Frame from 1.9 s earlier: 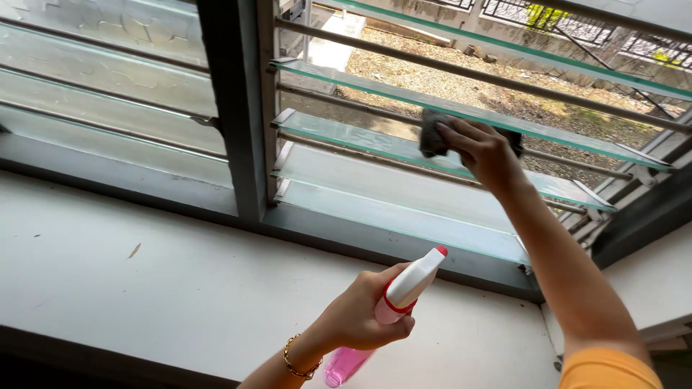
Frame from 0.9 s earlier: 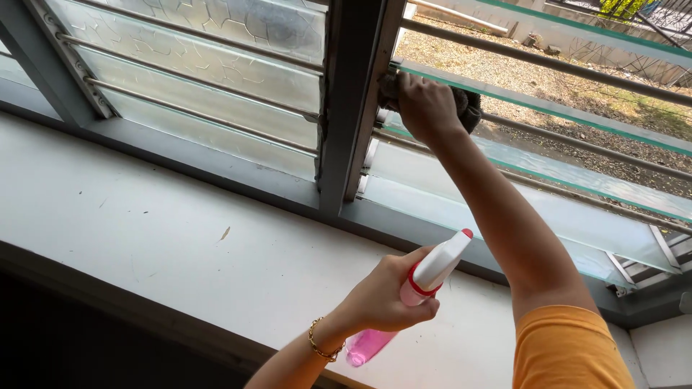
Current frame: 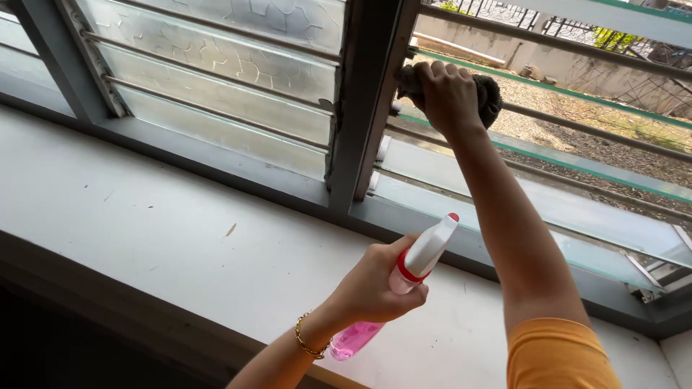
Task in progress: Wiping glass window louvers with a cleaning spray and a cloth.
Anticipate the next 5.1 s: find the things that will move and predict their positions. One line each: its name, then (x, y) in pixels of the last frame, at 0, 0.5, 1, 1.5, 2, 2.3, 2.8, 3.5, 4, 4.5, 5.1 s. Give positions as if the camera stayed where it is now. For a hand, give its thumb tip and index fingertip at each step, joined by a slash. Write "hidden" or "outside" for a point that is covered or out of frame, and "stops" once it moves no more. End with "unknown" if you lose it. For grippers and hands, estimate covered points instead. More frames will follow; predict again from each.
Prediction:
pink spray bottle with white trigger head: (402, 281) (417, 291) (453, 305) (528, 318) (533, 329) (533, 336) (552, 347) (477, 315) (477, 321) (411, 309) (379, 291)
gray cleaning cloth: (454, 93) (461, 80) (668, 134) (598, 294) (685, 274) (559, 163) (581, 166) (580, 173) (617, 297) (412, 61) (385, 72)
set of glass louver slats: (535, 158) (535, 158) (535, 158) (487, 138) (565, 158) (565, 158) (565, 158) (565, 158) (479, 172) (488, 167) (488, 167)
left hand: (425, 291)/(435, 244) (441, 300)/(452, 253) (472, 321)/(494, 271) (552, 333)/(572, 298) (558, 351)/(576, 314) (555, 357)/(577, 321) (574, 371)/(595, 339) (501, 331)/(522, 289) (499, 341)/(514, 309) (432, 328)/(446, 287) (395, 312)/(415, 272)
right hand: (420, 91)/(432, 75) (431, 72)/(431, 56) (622, 148)/(640, 115) (621, 269)/(623, 272) (663, 252)/outside (543, 180)/(552, 150) (566, 175)/(581, 149) (569, 189)/(591, 167) (619, 287)/(642, 289) (397, 70)/(379, 56) (387, 72)/(382, 48)

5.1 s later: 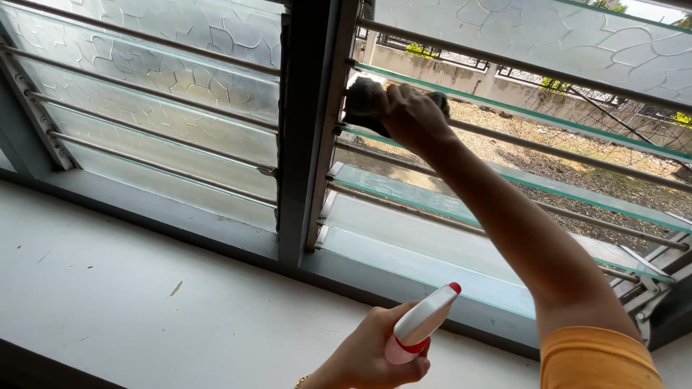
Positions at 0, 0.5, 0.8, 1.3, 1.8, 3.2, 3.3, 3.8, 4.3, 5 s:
pink spray bottle with white trigger head: (407, 341) (393, 331) (402, 331) (462, 331) (598, 345) (480, 289) (450, 287) (437, 253) (392, 253) (386, 233)
gray cleaning cloth: (387, 106) (487, 123) (392, 99) (618, 134) outside (461, 31) (439, 38) (633, 82) (468, 2) (552, 59)
left hand: (428, 366)/(442, 316) (413, 350)/(428, 306) (425, 348)/(438, 300) (490, 347)/(503, 295) (629, 371)/(644, 327) (513, 308)/(518, 271) (479, 303)/(486, 269) (456, 270)/(480, 228) (410, 269)/(434, 228) (406, 246)/(419, 222)
right hand: (388, 106)/(383, 83) (468, 126)/(474, 103) (388, 100)/(392, 82) (590, 140)/(605, 111) (674, 160)/(683, 133) (470, 51)/(477, 11) (424, 51)/(421, 15) (614, 88)/(622, 62) (460, 23)/outside (528, 79)/(549, 35)

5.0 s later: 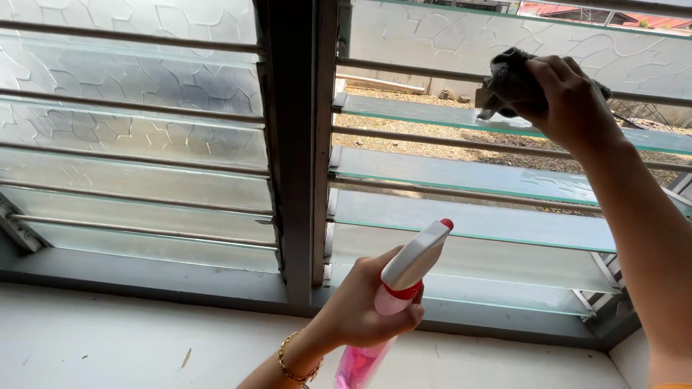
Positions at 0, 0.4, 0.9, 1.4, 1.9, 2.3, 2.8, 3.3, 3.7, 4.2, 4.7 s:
pink spray bottle with white trigger head: (395, 296) (376, 295) (441, 303) (576, 329) (494, 338) outside outside outside outside outside outside
gray cleaning cloth: (526, 84) (354, 55) (647, 97) (674, 106) outside outside outside outside outside outside outside
left hand: (420, 311)/(428, 278) (403, 313)/(410, 276) (474, 322)/(486, 273) (592, 348)/(613, 298) (521, 348)/(521, 305) outside outside outside outside outside outside
right hand: (504, 104)/(520, 62) (351, 71)/(351, 32) (635, 112)/(653, 81) outside outside outside outside outside outside outside outside

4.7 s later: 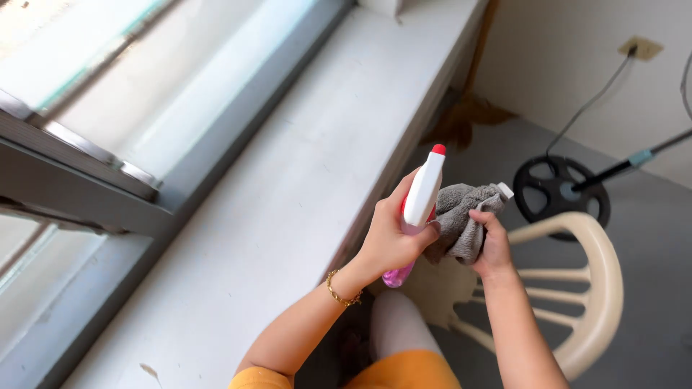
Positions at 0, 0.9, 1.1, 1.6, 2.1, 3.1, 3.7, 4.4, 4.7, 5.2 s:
pink spray bottle with white trigger head: (414, 220) (352, 18) (293, 19) outside outside outside outside (255, 132) (128, 220) outside
gray cleaning cloth: (463, 218) (412, 46) (374, 45) outside outside outside outside outside outside outside
left hand: (435, 226)/(430, 167) outside outside outside outside outside outside (269, 53)/(164, 27) (133, 141)/(29, 103) outside
right hand: (475, 210)/(463, 195) (391, 74)/(390, 43) (371, 39)/(364, 18) outside outside outside outside outside outside outside

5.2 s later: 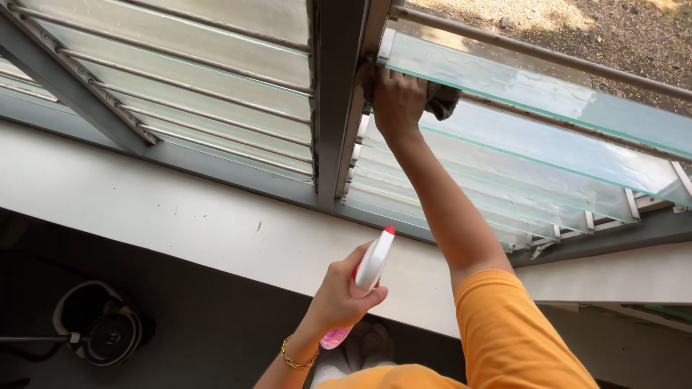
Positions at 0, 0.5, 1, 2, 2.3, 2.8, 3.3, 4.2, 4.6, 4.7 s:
pink spray bottle with white trigger head: (361, 285) (413, 302) (568, 355) (611, 365) (584, 355) (574, 341) (583, 330) (442, 279) (452, 280) (479, 290)
gray cleaning cloth: (419, 95) (644, 192) outside outside (578, 191) (617, 217) outside (540, 122) (484, 90) (455, 96)
left hand: (386, 289)/(383, 248) (442, 314)/(453, 269) (597, 380)/(613, 331) (644, 388)/(659, 338) (617, 378)/(628, 327) (609, 361)/(616, 307) (616, 354)/(632, 304) (476, 283)/(474, 234) (484, 288)/(486, 239) (514, 301)/(516, 254)
right hand: (388, 82)/(386, 67) (628, 173)/(632, 159) outside outside (584, 200)/(602, 191) (623, 222)/(622, 209) outside (568, 123)/(576, 101) (496, 102)/(528, 87) (480, 95)/(496, 77)

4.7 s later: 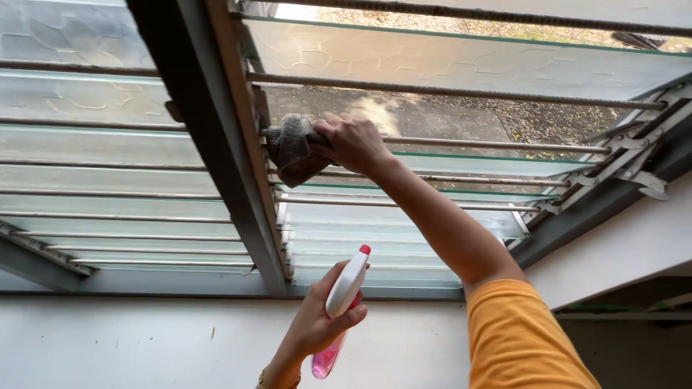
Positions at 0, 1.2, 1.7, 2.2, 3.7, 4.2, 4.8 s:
pink spray bottle with white trigger head: (338, 310) (478, 293) (455, 299) (420, 313) (287, 345) (330, 311) (438, 301)
gray cleaning cloth: (296, 149) (564, 200) (522, 216) (484, 229) (297, 89) (524, 111) (562, 96)
left hand: (366, 309)/(366, 266) (524, 294)/(516, 260) (504, 295)/(489, 275) (462, 304)/(445, 282) (322, 327)/(319, 295) (370, 303)/(374, 275) (486, 306)/(480, 273)
right hand: (314, 143)/(323, 126) (581, 214)/(602, 190) (527, 242)/(532, 223) (481, 213)/(494, 194) (268, 83)/(265, 66) (494, 105)/(516, 85) (580, 91)/(587, 64)

